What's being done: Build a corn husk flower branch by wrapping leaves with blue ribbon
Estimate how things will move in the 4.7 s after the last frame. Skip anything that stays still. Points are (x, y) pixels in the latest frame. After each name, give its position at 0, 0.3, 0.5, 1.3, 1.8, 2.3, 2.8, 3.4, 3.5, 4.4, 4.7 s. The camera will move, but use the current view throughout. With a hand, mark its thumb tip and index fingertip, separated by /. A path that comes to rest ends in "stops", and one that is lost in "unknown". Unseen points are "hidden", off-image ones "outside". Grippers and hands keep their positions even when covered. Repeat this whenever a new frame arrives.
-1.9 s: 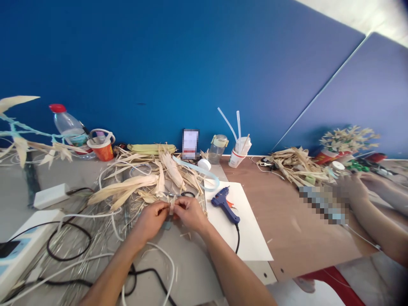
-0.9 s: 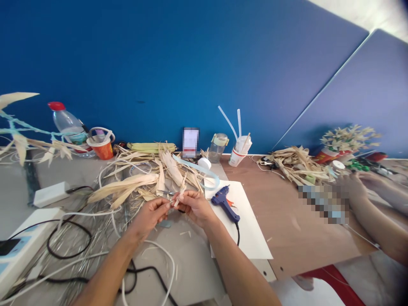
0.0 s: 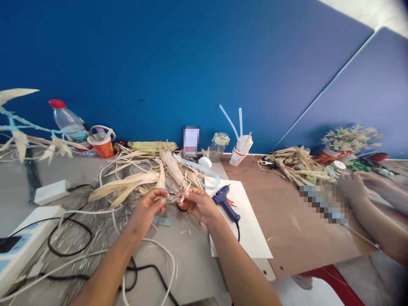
small corn husk leaf: (185, 194) (186, 193) (185, 194) (180, 194) (174, 208) (168, 221) stops
black-handled scissors: (180, 203) (180, 203) (180, 203) (180, 203) (180, 203) (180, 203) (180, 200) (181, 194) (179, 195) (187, 194) (182, 199)
thin tying wire: (171, 196) (171, 196) (173, 195) (172, 195) (159, 193) (161, 193) (160, 193) (160, 192) (160, 192) (162, 192) (158, 192)
left hand: (168, 200)/(166, 196) (165, 196)/(164, 199) (170, 199)/(170, 195) (170, 198)/(168, 201) (160, 193)/(157, 193) (160, 193)/(157, 191) (163, 194)/(159, 194) (159, 192)/(157, 192) stops
right hand: (184, 194)/(184, 196) (186, 193)/(186, 195) (184, 194)/(184, 196) (179, 194)/(182, 199) (172, 220)/(171, 226) (180, 203)/(176, 200) (182, 204)/(183, 192) (187, 197)/(184, 192) (185, 198)/(181, 193) (187, 197)/(181, 188) (184, 205)/(176, 196)

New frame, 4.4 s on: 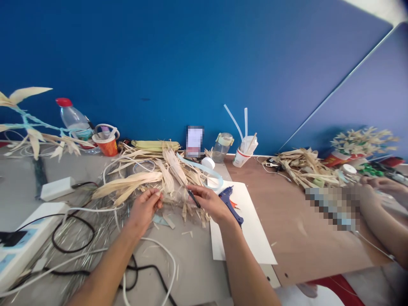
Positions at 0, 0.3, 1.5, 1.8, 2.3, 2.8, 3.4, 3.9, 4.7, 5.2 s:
black-handled scissors: (190, 195) (183, 200) (176, 205) (176, 205) (185, 195) (184, 201) stops
thin tying wire: (164, 192) (160, 192) (163, 194) (163, 194) (163, 191) (166, 194) (174, 201) (163, 192) (175, 199) (175, 203)
left hand: (163, 193)/(160, 194) (161, 192)/(158, 193) (165, 193)/(161, 196) (165, 194)/(161, 197) (164, 192)/(161, 193) (166, 195)/(166, 196) (173, 203)/(174, 204) (161, 193)/(162, 190) (172, 201)/(171, 202) (174, 204)/(172, 204)
right hand: (189, 197)/(183, 188) (186, 206)/(178, 197) (179, 208)/(170, 200) (179, 208)/(170, 201) (187, 199)/(180, 190) (187, 204)/(181, 198) (177, 203)/(174, 203) (184, 196)/(182, 200) (181, 200)/(181, 208) (182, 201)/(182, 210)

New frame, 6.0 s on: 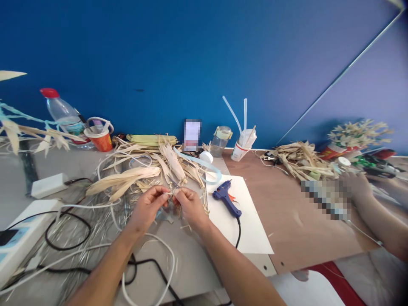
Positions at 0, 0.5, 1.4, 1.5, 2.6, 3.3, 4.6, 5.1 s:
small corn husk leaf: (168, 218) (168, 218) (164, 217) (164, 218) (174, 191) (160, 185) (166, 188) (168, 188)
short light blue ribbon piece: (161, 216) (161, 216) (161, 216) (161, 216) hidden (162, 186) stops
thin tying wire: (171, 194) (170, 195) (151, 187) (151, 187) hidden hidden hidden hidden
left hand: (168, 194)/(168, 192) (169, 194)/(168, 195) (151, 188)/(151, 183) (151, 187)/(150, 183) (175, 197)/(176, 196) (163, 189)/(162, 191) (167, 192)/(166, 194) (169, 193)/(168, 194)
right hand: (176, 191)/(175, 203) (172, 198)/(169, 197) (163, 221)/(164, 224) (165, 217)/(164, 222) unknown

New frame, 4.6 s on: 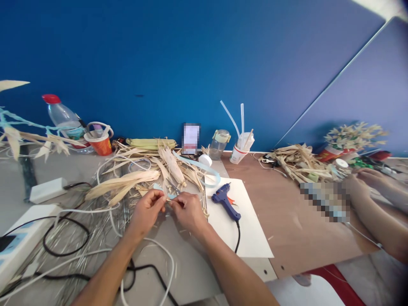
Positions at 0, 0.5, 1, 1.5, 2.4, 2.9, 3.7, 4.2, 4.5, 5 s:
small corn husk leaf: (165, 191) (168, 192) (167, 193) (168, 191) (168, 191) (172, 193) (172, 193) (173, 193) (173, 193) (170, 193)
left hand: (167, 196)/(165, 198) (168, 197)/(167, 198) (169, 196)/(166, 198) (168, 197)/(166, 198) (169, 197)/(167, 199) (172, 199)/(170, 201) (174, 201)/(174, 202) (176, 200)/(175, 202) (176, 202)/(176, 204) (174, 200)/(174, 205)
right hand: (173, 202)/(171, 208) (176, 197)/(171, 202) (180, 194)/(177, 188) (176, 199)/(172, 200) (178, 193)/(177, 193) (175, 196)/(174, 196) (176, 196)/(173, 195) (177, 196)/(174, 196) (176, 196)/(174, 197) (175, 197)/(173, 193)

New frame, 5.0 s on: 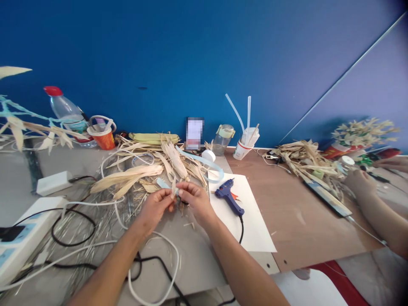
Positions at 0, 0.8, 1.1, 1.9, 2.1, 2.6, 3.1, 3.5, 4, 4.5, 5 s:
small corn husk leaf: (174, 187) (179, 187) (178, 187) (141, 174) (150, 175) (153, 176) (158, 178) (166, 181) stops
left hand: (178, 194)/(178, 200) (180, 195)/(179, 198) (177, 194)/(176, 197) (148, 180)/(145, 179) (155, 182)/(154, 183) (158, 184)/(156, 183) (164, 186)/(161, 185) (170, 190)/(167, 189) stops
right hand: (179, 191)/(177, 187) (178, 192)/(178, 194) (178, 191)/(178, 187) (173, 204)/(171, 207) (172, 209)/(173, 209) (170, 214)/(172, 213) (175, 198)/(174, 200) (172, 196)/(177, 186) (173, 194)/(178, 187) (172, 192)/(179, 186) (169, 193)/(177, 188)

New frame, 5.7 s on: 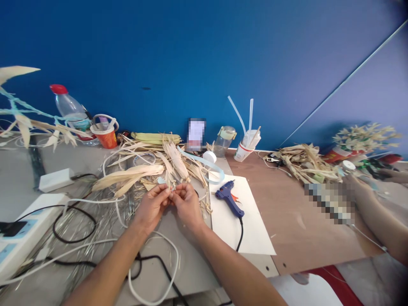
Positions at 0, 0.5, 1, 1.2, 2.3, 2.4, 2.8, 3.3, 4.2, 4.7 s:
small corn husk leaf: (169, 182) (174, 183) (181, 185) (182, 186) (171, 194) (171, 194) (191, 180) (186, 185) (174, 189) (182, 185)
left hand: (173, 190)/(170, 188) (174, 190)/(174, 193) (173, 190)/(169, 181) (174, 192)/(168, 180) (136, 180)/(169, 170) (138, 180)/(171, 171) (158, 186)/(159, 187) (167, 188)/(167, 188) (176, 193)/(173, 183) (163, 184)/(163, 181)
right hand: (170, 193)/(177, 189) (179, 187)/(178, 183) (180, 187)/(179, 191) (179, 192)/(181, 196) (171, 199)/(171, 205) (172, 199)/(172, 204) (193, 181)/(195, 183) (187, 186)/(186, 188) (174, 195)/(170, 200) (184, 186)/(183, 190)

